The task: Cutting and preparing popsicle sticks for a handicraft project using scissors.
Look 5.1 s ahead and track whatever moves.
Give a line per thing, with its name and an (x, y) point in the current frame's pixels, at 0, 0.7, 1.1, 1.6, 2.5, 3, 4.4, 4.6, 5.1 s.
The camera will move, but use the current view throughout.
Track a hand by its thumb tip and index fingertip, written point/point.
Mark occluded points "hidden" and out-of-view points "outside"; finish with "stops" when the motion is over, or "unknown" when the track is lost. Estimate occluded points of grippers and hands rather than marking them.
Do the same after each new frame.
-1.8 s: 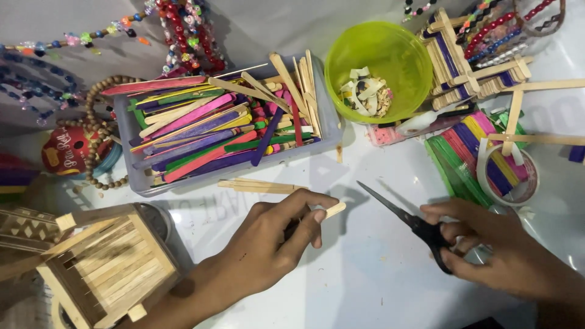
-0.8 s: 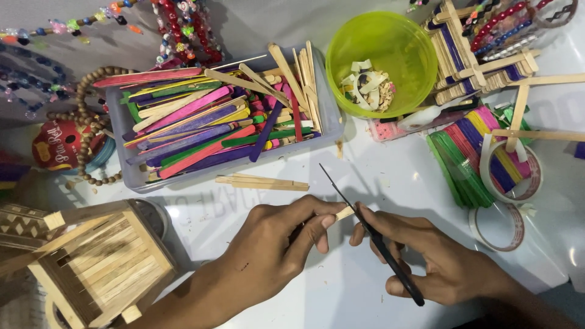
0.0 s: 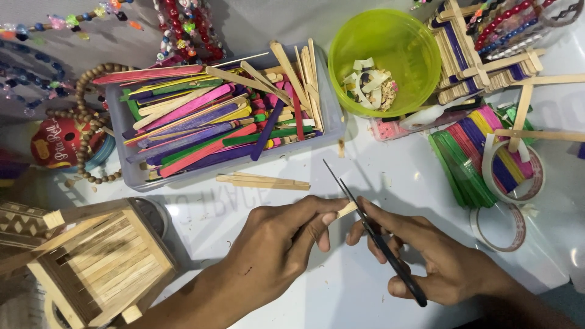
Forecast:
black-handled scissors: (375, 230) (374, 230) (372, 228) (373, 232) (422, 137) (390, 191) hidden (369, 176) (369, 176)
plain popsicle stick: (343, 211) (343, 212) (343, 211) (344, 215) (340, 220) (334, 238) (316, 269) (327, 256) (314, 223)
left hand: (327, 219)/(349, 201) (326, 219)/(350, 198) (327, 219)/(349, 200) (327, 222)/(352, 207) (326, 222)/(357, 207) (337, 239)/(350, 232) (334, 251)/(345, 242) (325, 242)/(329, 231) (289, 208)/(282, 199)
right hand: (386, 286)/(366, 198) (381, 283)/(365, 200) (377, 278)/(363, 199) (378, 283)/(363, 207) (411, 190)/(421, 124) (410, 219)/(392, 204) (282, 141)/(287, 131) (296, 116)/(291, 109) (313, 192)/(307, 183)

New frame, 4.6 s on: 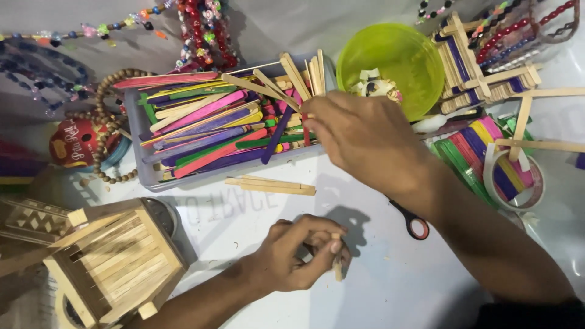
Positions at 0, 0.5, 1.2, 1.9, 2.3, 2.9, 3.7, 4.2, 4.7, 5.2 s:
plain popsicle stick: (337, 257) (324, 224) (328, 211) (322, 186) (322, 183) (322, 183) (326, 187) (335, 194) (332, 186) (337, 192)
trimmed plain popsicle stick: (267, 183) (273, 185) (326, 166) (326, 187) (329, 181) (329, 177) (327, 187) (335, 194) (332, 186) (337, 192)
left hand: (336, 243)/(340, 233) (301, 210)/(294, 201) (309, 197)/(300, 187) (299, 185)/(290, 179) (303, 185)/(301, 159) (301, 183)/(297, 161) (306, 191)/(299, 176) (299, 190)/(293, 183) (309, 191)/(300, 178) (311, 199)/(309, 192)
right hand: (309, 122)/(305, 115) (322, 196)/(316, 187) (362, 180)/(366, 175) (358, 200)/(359, 189) (355, 199)/(354, 187) (362, 193)/(361, 181) (354, 199)/(355, 194) (356, 205)/(356, 194) (361, 194)/(362, 182) (367, 197)/(364, 185)

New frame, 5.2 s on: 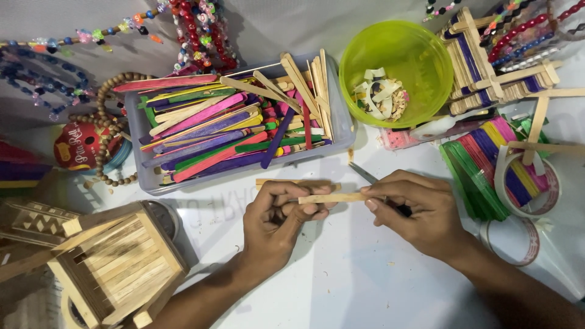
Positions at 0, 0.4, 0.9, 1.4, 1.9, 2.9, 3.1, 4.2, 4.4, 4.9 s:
black-handled scissors: (384, 189) (384, 189) (384, 189) (384, 189) (384, 189) (384, 189) (384, 189) (388, 239) (386, 238) (384, 232)
plain popsicle stick: (336, 197) (359, 202) (355, 205) (358, 215) (354, 222) (361, 238) (354, 233) (340, 227) stops
trimmed plain popsicle stick: (336, 197) (360, 201) (355, 205) (358, 214) (353, 221) (362, 236) (355, 231) (344, 225) (341, 223) (341, 221)
left hand: (309, 205)/(307, 198) (326, 218)/(317, 211) (315, 217)/(327, 213) (322, 228)/(341, 221) (320, 230)/(337, 226) (359, 253)/(355, 258) (352, 244)/(348, 252) (333, 236)/(335, 242) stops
right hand: (367, 202)/(365, 190) (388, 203)/(388, 199) (388, 201)/(386, 196) (389, 207)/(383, 201) (388, 220)/(380, 212) (358, 242)/(356, 241) (375, 240)/(364, 205) (403, 299)/(369, 218) (400, 295)/(361, 213) (398, 289)/(358, 206)

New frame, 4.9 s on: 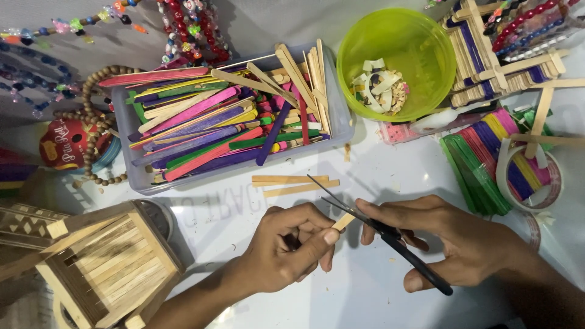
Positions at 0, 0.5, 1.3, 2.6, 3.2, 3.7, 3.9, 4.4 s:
black-handled scissors: (386, 233) (382, 233) (439, 125) hidden (418, 225) (418, 225) (398, 200) (395, 197)
plain popsicle stick: (340, 224) (341, 224) (328, 200) hidden (287, 193) (317, 225) (308, 222) (318, 239)
trimmed plain popsicle stick: (340, 224) (341, 224) (330, 203) (290, 196) (303, 192) stops
plain popsicle stick: hidden hidden hidden hidden (340, 188) (352, 207) (348, 204) (347, 222)
plain popsicle stick: hidden hidden hidden hidden (340, 188) (353, 208) (352, 203) (368, 230)
left hand: (333, 233)/(334, 241) (335, 233)/(332, 243) (327, 209)/(323, 213) (319, 211)/(325, 206) (305, 197)/(314, 183) (340, 225)/(343, 230) (339, 221)/(339, 231) (354, 241)/(340, 244)
right hand: (399, 288)/(357, 203) (397, 287)/(358, 208) (423, 161)/(445, 78) (314, 81)/(289, 68) (353, 173)/(346, 138) (369, 210)/(367, 173) (409, 217)/(399, 189) (375, 227)/(369, 217)

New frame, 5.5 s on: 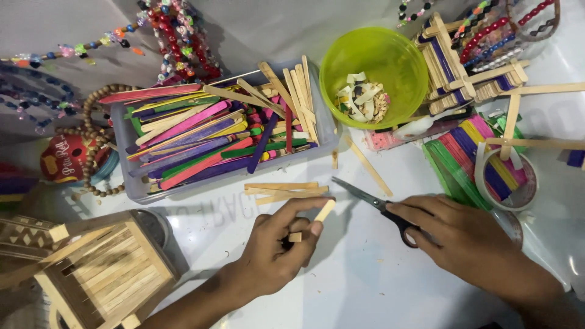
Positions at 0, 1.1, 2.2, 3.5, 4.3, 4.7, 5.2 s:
black-handled scissors: (384, 207) (380, 239) (375, 238) (368, 219) (365, 206) stops
plain popsicle stick: (295, 237) (302, 237) (302, 239) (297, 239) (312, 257) (316, 252) (326, 239)
plain popsicle stick: (323, 214) (339, 225) (340, 224) (325, 213) (312, 253) (321, 246) (329, 233)
left hand: (318, 226)/(330, 203) (331, 233)/(349, 216) (332, 233)/(351, 216) (320, 224)/(325, 212) (290, 199)/(345, 236) (312, 206)/(349, 243) (329, 221)/(348, 246)
right hand: (414, 233)/(390, 208) (400, 287)/(358, 212) (384, 286)/(357, 209) (352, 245)/(341, 207) (318, 237)/(315, 228) (327, 226)/(324, 215) (342, 216)/(340, 205)

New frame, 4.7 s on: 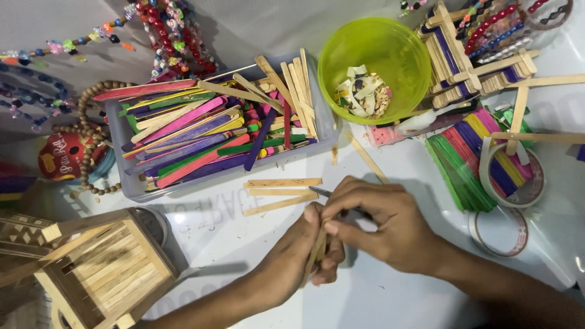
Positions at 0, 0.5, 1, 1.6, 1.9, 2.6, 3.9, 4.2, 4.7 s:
black-handled scissors: (358, 209) (358, 209) (358, 209) (358, 209) (358, 209) (369, 209) (387, 241) (387, 242) (383, 240)
plain popsicle stick: (314, 251) (325, 238) (339, 225) (297, 219) (300, 224) (292, 208) (342, 236) stops
plain popsicle stick: (320, 245) (328, 232) (341, 224) (294, 212) (298, 219) (289, 202) (343, 234) stops
left hand: (311, 204)/(349, 242) (328, 220)/(348, 244) (331, 227)/(353, 245) (284, 198)/(303, 216) (289, 215)/(313, 223) (276, 181)/(298, 196) (331, 242)/(360, 245) (333, 242)/(358, 250) (331, 241)/(343, 262)
right hand: (326, 225)/(322, 214) (341, 215)/(339, 204) (343, 225)/(343, 214) (311, 259)/(317, 258) (313, 259)/(319, 259) (417, 232)/(383, 220) (415, 291)/(372, 220) (414, 288)/(364, 221) (405, 284)/(361, 219)

